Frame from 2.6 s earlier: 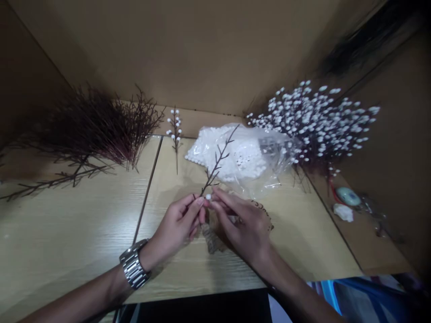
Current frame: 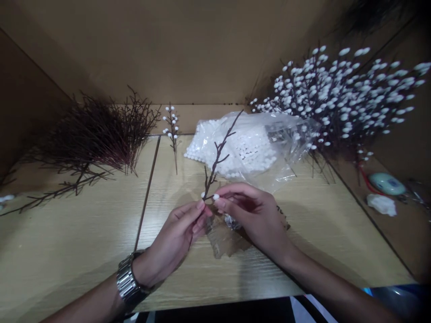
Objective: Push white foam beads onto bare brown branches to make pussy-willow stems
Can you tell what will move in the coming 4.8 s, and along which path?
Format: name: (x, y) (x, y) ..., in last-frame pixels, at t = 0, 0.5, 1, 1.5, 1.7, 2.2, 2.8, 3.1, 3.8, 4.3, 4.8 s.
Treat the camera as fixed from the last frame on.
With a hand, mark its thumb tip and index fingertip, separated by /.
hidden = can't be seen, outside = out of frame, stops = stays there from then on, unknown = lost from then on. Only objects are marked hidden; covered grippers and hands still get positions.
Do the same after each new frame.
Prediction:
brown branch: (209, 185) (208, 186) (210, 187) (210, 188) (210, 188) (213, 191) stops
left hand: (204, 202)/(211, 216) (204, 202)/(212, 216) (206, 203)/(212, 219) (208, 203)/(213, 220) (207, 204)/(213, 220) (208, 207)/(212, 223) (210, 208)/(218, 218) (209, 210)/(216, 219) (210, 210)/(219, 219) (214, 215)/(215, 214) (213, 209)/(210, 208)
right hand: (217, 202)/(215, 195) (225, 196)/(220, 191) (223, 198)/(217, 192) (223, 199)/(217, 192) (223, 200)/(218, 193) (224, 204)/(219, 197) (223, 205)/(219, 197) (222, 207)/(219, 199) (219, 207)/(215, 202) (304, 208)/(280, 209) (411, 209)/(406, 206)

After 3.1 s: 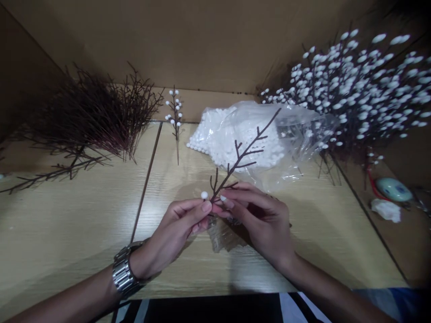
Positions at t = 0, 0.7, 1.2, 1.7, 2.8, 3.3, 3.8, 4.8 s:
brown branch: (220, 188) (220, 188) (219, 187) (217, 188) (225, 198) (223, 208) (223, 209) (250, 253)
white foam bead: (204, 195) (204, 197) (207, 194) (206, 196) (210, 202) (209, 210) (215, 219) (237, 263)
white foam bead: (223, 198) (221, 200) (223, 197) (221, 198) (227, 206) (227, 216) (225, 227) (255, 289)
left hand: (212, 205)/(219, 215) (212, 205)/(221, 215) (217, 211)/(217, 210) (215, 204)/(211, 202) (214, 214)/(224, 218) (219, 226)/(227, 231) (201, 207)/(229, 243) (228, 236)/(233, 241)
right hand: (226, 203)/(224, 195) (223, 203)/(220, 198) (316, 210)/(288, 209) (418, 217)/(412, 213) (382, 173)/(370, 160) (232, 144)/(233, 137) (268, 159)/(257, 159) (273, 155)/(273, 167)

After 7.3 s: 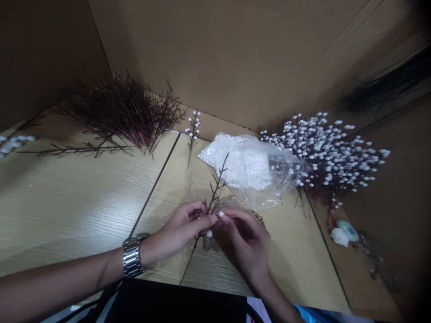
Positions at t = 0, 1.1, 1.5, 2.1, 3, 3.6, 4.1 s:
brown branch: (207, 215) (210, 215) (210, 214) (211, 214) (213, 217) (213, 221) (225, 228)
white foam bead: hidden hidden hidden (204, 215) (205, 217) (205, 221) (211, 228)
white foam bead: (209, 233) (210, 236) (212, 232) (212, 230) (214, 232) (214, 237) (216, 248)
white foam bead: (221, 214) (223, 217) (222, 216) (222, 215) hidden hidden (229, 235)
left hand: (219, 217)/(216, 224) (221, 220)/(219, 225) (221, 217)/(220, 223) (221, 216)/(220, 229) (222, 219)/(220, 230) (226, 223)/(221, 234) (229, 233)/(229, 243)
right hand: (224, 219)/(222, 213) (226, 219)/(223, 215) (225, 218)/(221, 214) (225, 218)/(222, 214) (258, 172)/(252, 165) (253, 163)/(247, 164) (258, 171)/(257, 176)

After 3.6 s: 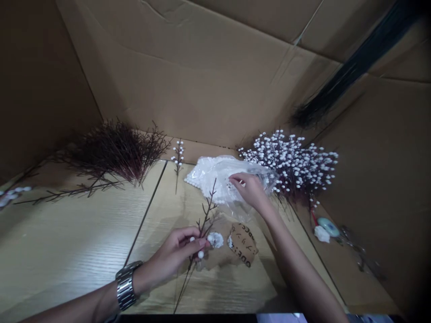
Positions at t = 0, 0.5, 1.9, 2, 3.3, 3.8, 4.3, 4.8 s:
brown branch: (199, 239) (208, 243) (196, 232) (196, 232) (198, 235) (194, 239) stops
white foam bead: (192, 240) (197, 246) (186, 230) (187, 230) (189, 232) (186, 233) stops
white foam bead: (201, 254) (203, 264) (199, 243) (199, 243) (201, 244) (197, 247) (196, 249) hidden
white foam bead: hidden hidden (210, 229) (210, 229) (209, 230) (207, 234) (208, 238) (207, 239)
left hand: (210, 238)/(207, 250) (212, 247)/(215, 257) (204, 230)/(199, 242) (204, 230)/(200, 242) (205, 230)/(202, 242) (204, 233)/(204, 244) (205, 235)/(204, 247) (205, 235)/(204, 249)
right hand: (231, 180)/(227, 182) (228, 189)/(229, 192) (212, 233)/(209, 226) (211, 234)/(208, 226) (232, 181)/(228, 183) (218, 231)/(213, 226) (212, 233)/(207, 230) (212, 236)/(205, 232)

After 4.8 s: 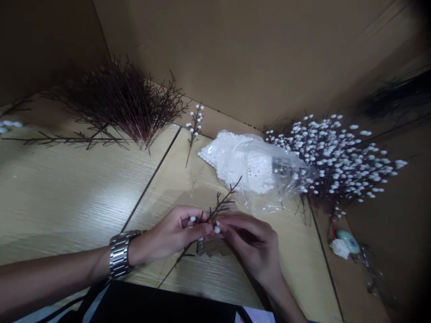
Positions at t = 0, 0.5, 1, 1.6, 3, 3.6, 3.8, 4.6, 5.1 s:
brown branch: (202, 227) (202, 228) (203, 228) (209, 227) (249, 271) (219, 247) (213, 236) (202, 231) (200, 232)
white foam bead: hidden hidden hidden hidden hidden hidden (262, 192) (221, 226) hidden
left hand: (216, 226)/(211, 239) (217, 227)/(211, 239) (217, 228)/(213, 240) (222, 231)/(211, 241) (219, 229)/(224, 232) (219, 238)/(214, 239) (219, 227)/(212, 232) (215, 224)/(212, 228) (214, 223)/(213, 228)
right hand: (223, 227)/(217, 223) (220, 226)/(215, 223) (224, 230)/(218, 224) (254, 162)/(249, 165) (266, 200)/(262, 203) (239, 187)/(234, 190) (256, 202)/(258, 188) (226, 234)/(223, 226) (226, 235)/(218, 223)

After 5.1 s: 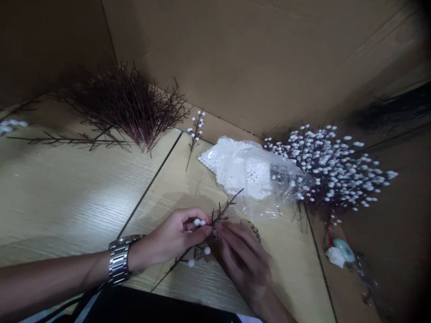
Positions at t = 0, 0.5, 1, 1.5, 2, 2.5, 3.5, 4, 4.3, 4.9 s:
brown branch: (199, 237) (198, 235) (199, 235) (203, 235) (201, 236) (207, 241) (203, 238) (201, 238) stops
white foam bead: hidden hidden hidden hidden hidden hidden hidden (236, 222) (230, 231) (231, 225)
right hand: (224, 240)/(217, 228) (223, 236)/(215, 226) (219, 233)/(212, 224) (260, 186)/(254, 183) (253, 179)/(247, 180) (245, 192)/(241, 188) (262, 225)/(259, 218) (236, 227)/(235, 221) (230, 241)/(234, 232) (230, 233)/(233, 226)

